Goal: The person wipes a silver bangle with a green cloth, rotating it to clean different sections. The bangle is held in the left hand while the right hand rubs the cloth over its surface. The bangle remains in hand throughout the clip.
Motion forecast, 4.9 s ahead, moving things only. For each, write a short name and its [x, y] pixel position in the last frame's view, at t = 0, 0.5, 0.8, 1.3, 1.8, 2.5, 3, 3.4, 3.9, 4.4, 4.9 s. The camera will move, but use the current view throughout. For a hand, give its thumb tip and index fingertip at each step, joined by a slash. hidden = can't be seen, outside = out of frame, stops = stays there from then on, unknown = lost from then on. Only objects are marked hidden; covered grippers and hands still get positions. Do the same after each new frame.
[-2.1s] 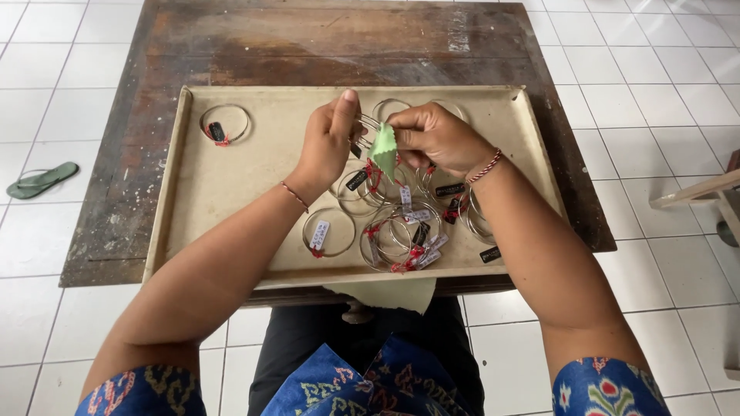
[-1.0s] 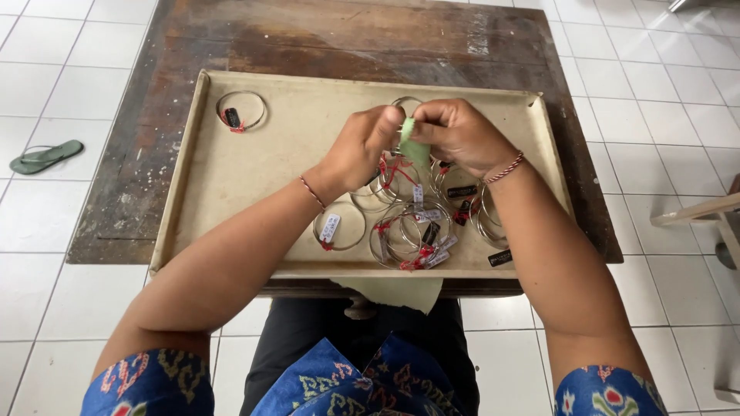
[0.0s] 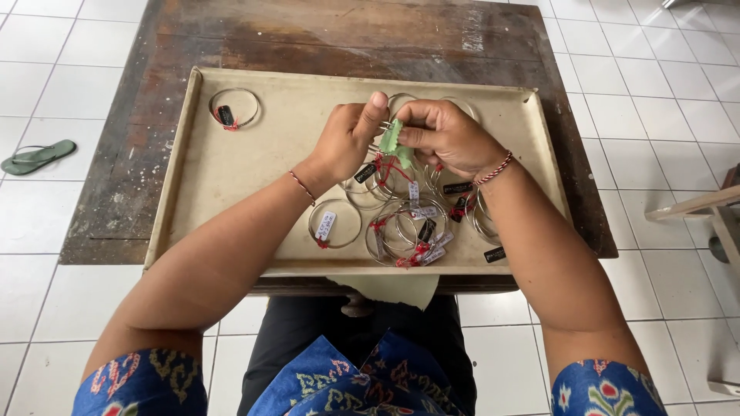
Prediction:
small green polishing cloth: [395, 143] [396, 143] [402, 139] [403, 142] [404, 151] [402, 144] [407, 153] [406, 154] [409, 139] [406, 152] [405, 148]
left hand: [377, 98]/[384, 135] [388, 104]/[385, 137] [378, 99]/[388, 129] [382, 101]/[388, 130] [403, 120]/[389, 146] [382, 104]/[381, 132] [400, 120]/[393, 144] [396, 115]/[387, 144] [377, 93]/[389, 137] [397, 110]/[388, 142] [384, 106]/[382, 145]
right hand: [391, 134]/[393, 135] [395, 129]/[401, 134] [393, 124]/[398, 129] [393, 129]/[401, 134] [391, 124]/[399, 134] [389, 127]/[395, 129] [390, 122]/[402, 137] [390, 117]/[404, 135] [391, 126]/[396, 129] [385, 136]/[398, 143] [387, 134]/[402, 142]

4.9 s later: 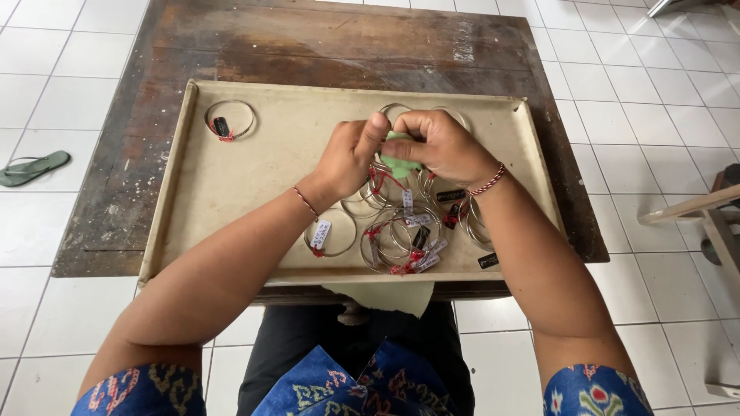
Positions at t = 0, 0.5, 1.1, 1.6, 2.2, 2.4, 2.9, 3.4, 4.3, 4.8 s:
bunch of silver bangles with tags: [380, 150] [386, 143] [382, 141] [378, 139] [373, 124] [380, 120] [381, 134] [379, 125] [384, 135] [384, 132]
small green polishing cloth: [399, 157] [412, 156] [402, 156] [400, 157] [395, 145] [402, 145] [399, 150] [404, 140] stops
left hand: [378, 117]/[376, 155] [378, 111]/[398, 135] [381, 108]/[381, 137] [357, 94]/[375, 138] [318, 74]/[358, 113] [362, 90]/[363, 118] [380, 108]/[372, 129] [369, 96]/[365, 122] [399, 106]/[398, 135] [382, 108]/[408, 105]
right hand: [381, 145]/[396, 151] [392, 127]/[403, 148] [386, 141]/[395, 148] [395, 140]/[399, 151] [403, 129]/[392, 137] [398, 125]/[392, 144] [389, 135]/[407, 149] [405, 133]/[396, 127] [390, 124]/[394, 150] [396, 121]/[396, 138]

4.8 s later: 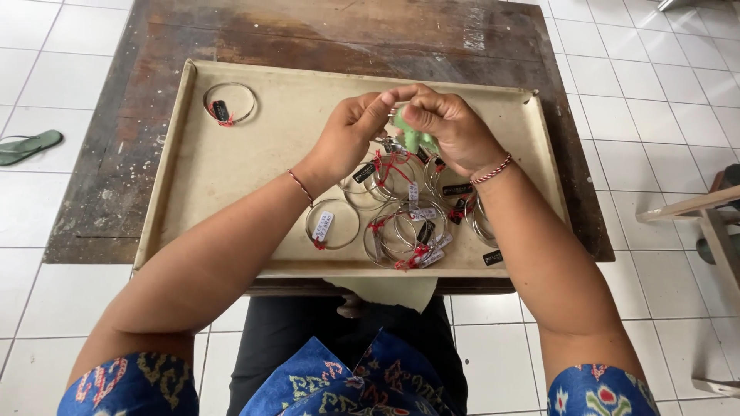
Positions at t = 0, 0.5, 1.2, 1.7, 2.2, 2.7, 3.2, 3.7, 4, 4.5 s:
bunch of silver bangles with tags: [393, 122] [387, 111] [390, 111] [387, 113] [388, 112] [381, 115] [385, 124] [389, 125] [395, 122] [383, 110]
small green polishing cloth: [413, 131] [400, 125] [396, 130] [399, 127] [395, 119] [400, 127] [404, 132] [407, 132] [412, 126] [413, 126]
left hand: [393, 96]/[419, 94] [376, 89]/[381, 105] [388, 97]/[380, 120] [384, 94]/[389, 107] [382, 83]/[381, 105] [371, 77]/[371, 102] [385, 93]/[375, 109] [392, 96]/[378, 115] [393, 97]/[385, 113] [369, 73]/[379, 99]
right hand: [407, 111]/[405, 129] [402, 111]/[397, 135] [392, 116]/[388, 133] [400, 109]/[395, 132] [403, 112]/[392, 115] [393, 123]/[385, 116] [396, 121]/[395, 126] [395, 120]/[409, 128] [409, 105]/[415, 120] [410, 115]/[410, 128]

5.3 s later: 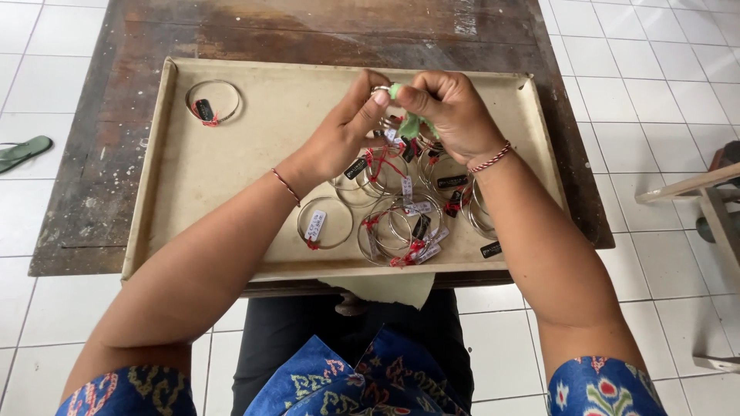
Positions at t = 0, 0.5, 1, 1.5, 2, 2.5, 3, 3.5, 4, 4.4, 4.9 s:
bunch of silver bangles with tags: [386, 106] [382, 114] [384, 124] [385, 113] [385, 115] [391, 109] [386, 109] [379, 112] [382, 113] [384, 111] [378, 98]
small green polishing cloth: [410, 118] [402, 126] [401, 129] [406, 120] [402, 124] [419, 88] [403, 93] [390, 111] [400, 122] [406, 119] [395, 110]
left hand: [386, 94]/[391, 100] [382, 90]/[376, 101] [390, 101]/[379, 117] [382, 92]/[373, 111] [385, 96]/[375, 116] [370, 84]/[379, 112] [368, 83]/[372, 105] [371, 89]/[364, 111] [387, 101]/[372, 121] [388, 102]/[370, 115] [370, 83]/[372, 97]
right hand: [398, 93]/[415, 114] [394, 107]/[413, 119] [391, 111]/[411, 122] [398, 107]/[412, 122] [395, 106]/[401, 124] [431, 71]/[417, 81] [440, 104]/[399, 75] [395, 101]/[400, 106] [391, 101]/[402, 115] [395, 92]/[395, 110] [399, 100]/[402, 106]

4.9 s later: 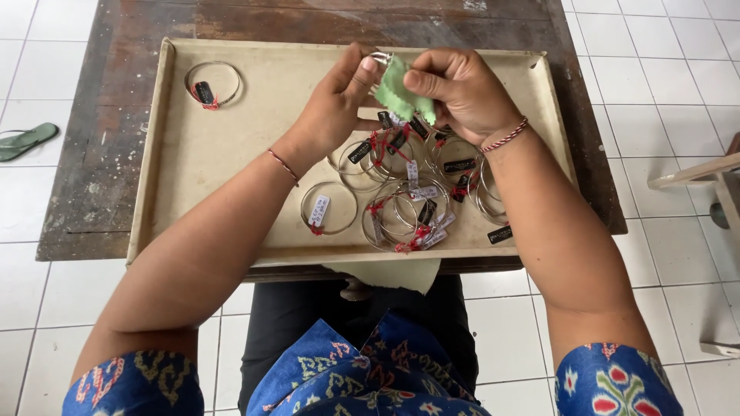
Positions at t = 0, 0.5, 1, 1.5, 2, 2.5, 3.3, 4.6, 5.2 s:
bunch of silver bangles with tags: [383, 79] [383, 79] [381, 82] [381, 87] [382, 87] [374, 82] [367, 77] [378, 77] [374, 83]
small green polishing cloth: [401, 90] [393, 94] [393, 98] [395, 100] [395, 99] [386, 96] [396, 83] [385, 86] [383, 97]
left hand: [375, 62]/[377, 77] [360, 47]/[367, 67] [368, 57]/[375, 72] [378, 65]/[373, 85] [374, 60]/[393, 77] [370, 52]/[374, 78] [381, 62]/[367, 69] [367, 49]/[368, 68] [354, 45]/[365, 70]
right hand: [405, 80]/[408, 86] [399, 87]/[394, 82] [391, 86]/[389, 95] [392, 88]/[398, 97] [393, 76]/[400, 100] [389, 84]/[400, 93] [405, 72]/[409, 93] [391, 85]/[388, 82] [392, 93]/[388, 91]

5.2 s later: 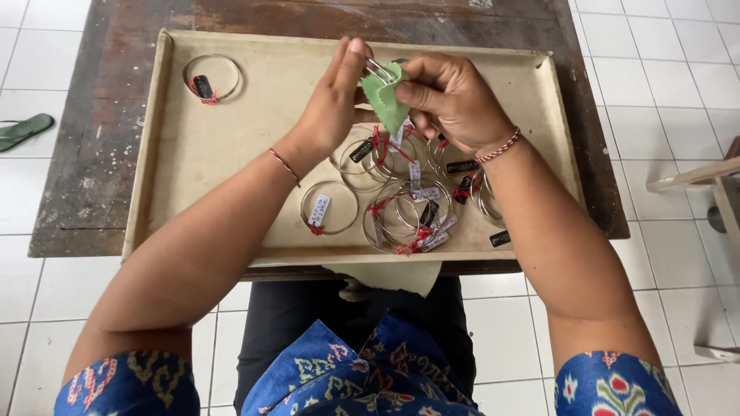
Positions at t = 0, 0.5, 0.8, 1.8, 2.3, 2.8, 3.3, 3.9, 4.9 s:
bunch of silver bangles with tags: [378, 81] [381, 90] [381, 85] [376, 101] [374, 99] [379, 101] [381, 98] [382, 101] [391, 85]
small green polishing cloth: [387, 96] [390, 107] [399, 88] [397, 110] [391, 109] [396, 99] [389, 95] [400, 117] [410, 99]
left hand: [359, 42]/[369, 68] [378, 63]/[365, 88] [362, 47]/[361, 81] [364, 55]/[352, 104] [359, 51]/[353, 105] [371, 53]/[361, 108] [377, 54]/[357, 103] [376, 67]/[422, 86] [368, 52]/[371, 96]
right hand: [396, 92]/[392, 89] [389, 92]/[389, 97] [406, 81]/[403, 77] [393, 94]/[408, 108] [389, 90]/[396, 109] [377, 98]/[394, 95] [381, 99]/[394, 94] [403, 95]/[409, 119] [420, 64]/[417, 94]

